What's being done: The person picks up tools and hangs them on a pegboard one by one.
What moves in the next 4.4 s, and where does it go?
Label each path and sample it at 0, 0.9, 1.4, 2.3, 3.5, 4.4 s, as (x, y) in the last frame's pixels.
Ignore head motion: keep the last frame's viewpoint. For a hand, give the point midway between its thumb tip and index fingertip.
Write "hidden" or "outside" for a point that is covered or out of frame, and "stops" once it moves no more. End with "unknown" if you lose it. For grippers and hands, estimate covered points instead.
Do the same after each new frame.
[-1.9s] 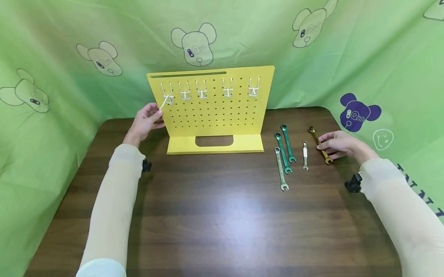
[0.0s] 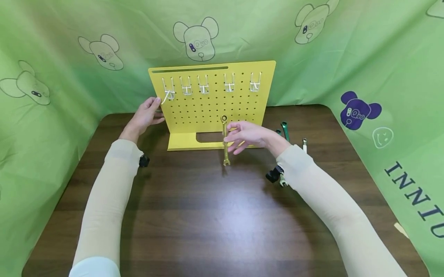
gold wrench: (225, 141) (184, 132) (176, 128) (170, 124) (176, 115) (175, 108)
right hand: (236, 137) (193, 130) (184, 125) (179, 122) (185, 112) (191, 109)

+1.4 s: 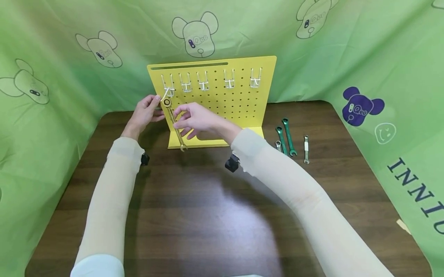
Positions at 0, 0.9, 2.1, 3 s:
gold wrench: (176, 126) (170, 122) (175, 113) (175, 106)
right hand: (184, 122) (179, 119) (185, 110) (191, 106)

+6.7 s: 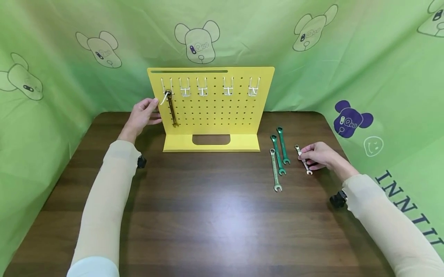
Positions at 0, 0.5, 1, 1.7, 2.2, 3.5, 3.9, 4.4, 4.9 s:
small silver wrench with white label: (303, 160) (304, 159) (293, 146) (253, 137) (226, 129) (190, 113) (189, 110) stops
right hand: (311, 156) (310, 155) (299, 142) (259, 133) (232, 126) (199, 108) stops

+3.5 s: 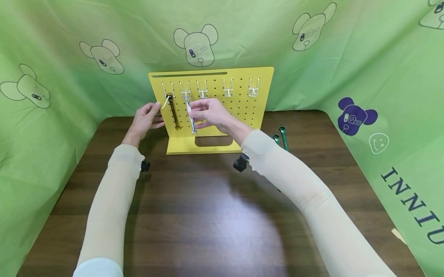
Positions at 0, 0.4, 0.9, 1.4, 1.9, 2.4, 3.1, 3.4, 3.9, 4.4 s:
small silver wrench with white label: (191, 115) (190, 113) (189, 111) (190, 111) (189, 106) stops
right hand: (200, 111) (200, 108) (200, 106) (201, 107) (205, 111) (242, 117) (296, 137) (297, 139) stops

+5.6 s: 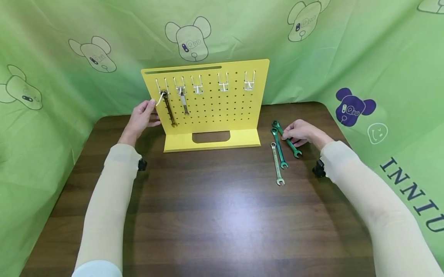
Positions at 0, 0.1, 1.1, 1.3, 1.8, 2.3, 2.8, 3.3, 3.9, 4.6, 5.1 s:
green ratchet wrench: (287, 139) (287, 140) (260, 131) (249, 131) (229, 129) (220, 125) (211, 122) (205, 118) (204, 117) (202, 111) (201, 108)
right hand: (294, 138) (294, 137) (268, 130) (256, 129) (237, 127) (229, 124) (220, 121) (214, 117) (213, 115) (212, 111) (211, 107)

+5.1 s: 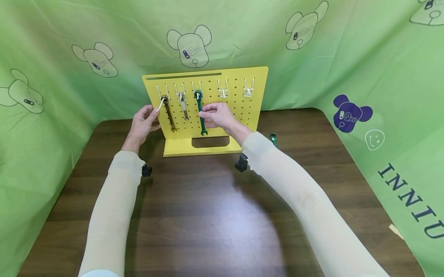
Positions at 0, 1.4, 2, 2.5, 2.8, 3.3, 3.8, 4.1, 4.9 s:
green ratchet wrench: (278, 154) (278, 154) (278, 154) (278, 154) (279, 153) (283, 153) (285, 151) (285, 151) (268, 141)
right hand: (211, 112) (268, 131) (289, 146) (287, 150) (288, 150) (293, 151) (294, 150) (293, 150) (277, 141)

